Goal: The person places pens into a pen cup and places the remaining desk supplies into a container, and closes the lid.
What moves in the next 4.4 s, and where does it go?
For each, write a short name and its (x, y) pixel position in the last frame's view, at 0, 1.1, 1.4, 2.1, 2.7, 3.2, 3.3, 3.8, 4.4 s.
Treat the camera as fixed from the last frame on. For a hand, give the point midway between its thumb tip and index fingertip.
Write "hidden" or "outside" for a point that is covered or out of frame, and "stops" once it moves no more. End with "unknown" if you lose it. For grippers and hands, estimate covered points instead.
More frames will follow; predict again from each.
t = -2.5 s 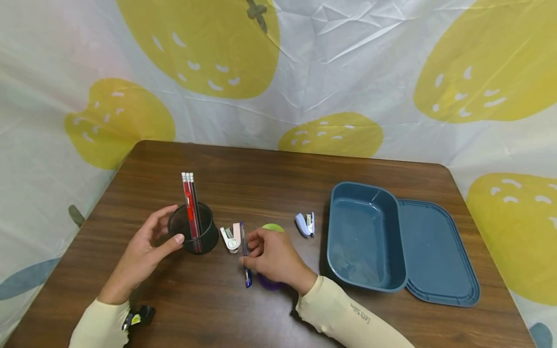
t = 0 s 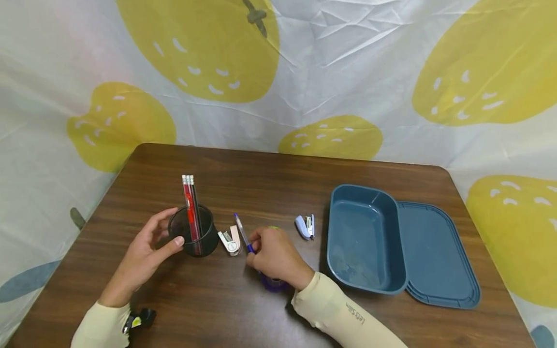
blue pen: (247, 244) (251, 213) (250, 215) (239, 205) (219, 193) (206, 199) (206, 202) (200, 217) (200, 217)
right hand: (256, 246) (265, 211) (261, 202) (245, 187) (227, 177) (213, 183) (212, 184) (212, 186) (225, 187)

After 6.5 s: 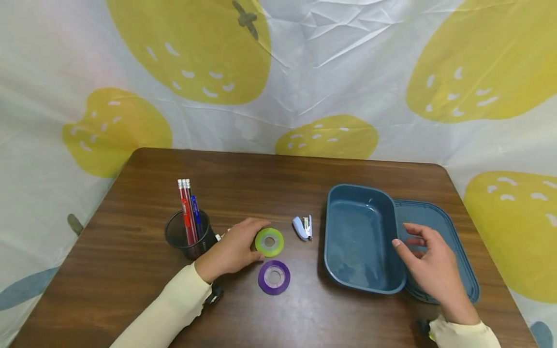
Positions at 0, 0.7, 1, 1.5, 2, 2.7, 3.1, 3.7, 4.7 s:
green tape roll: (270, 242) (271, 242) (271, 243) (271, 241) (273, 238) (278, 232) (285, 227) (313, 232) (348, 268)
left hand: (272, 236) (275, 237) (276, 237) (276, 235) (276, 231) (279, 226) (284, 222) (308, 227) (331, 237)

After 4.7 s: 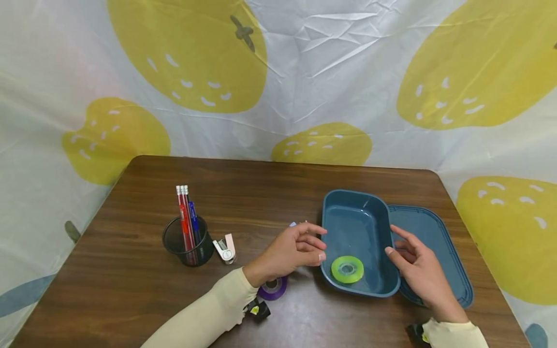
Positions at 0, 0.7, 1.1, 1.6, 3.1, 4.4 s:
purple tape roll: (272, 284) (272, 284) (272, 284) (272, 284) (272, 282) (283, 259)
left hand: (326, 241) (307, 250) (294, 256) (283, 264) (278, 269) (281, 245)

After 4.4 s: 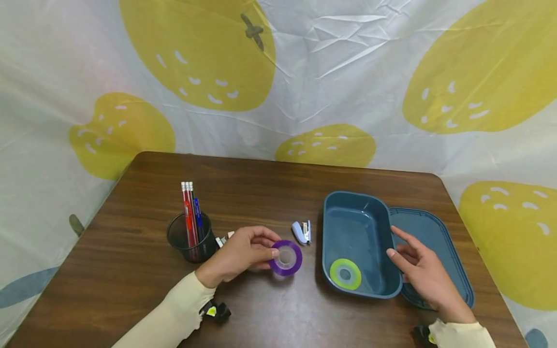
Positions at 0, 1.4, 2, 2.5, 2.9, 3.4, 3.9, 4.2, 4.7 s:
purple tape roll: (285, 258) (330, 240) (333, 235) (339, 230) stops
left hand: (283, 244) (324, 229) (328, 225) (325, 224) (321, 222) (313, 221) (304, 217) (302, 218) (302, 225)

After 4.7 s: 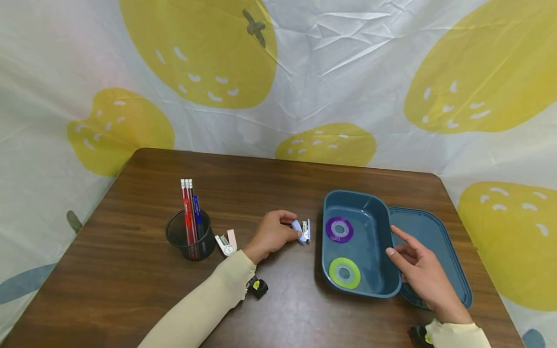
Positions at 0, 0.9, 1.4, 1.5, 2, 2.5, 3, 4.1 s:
light blue mini stapler: (302, 231) (302, 234) (301, 232) (301, 232) (302, 229) (307, 222) (320, 223) (349, 229)
left hand: (302, 224) (303, 226) (302, 226) (302, 226) (301, 221) (306, 213) (317, 213) (347, 219)

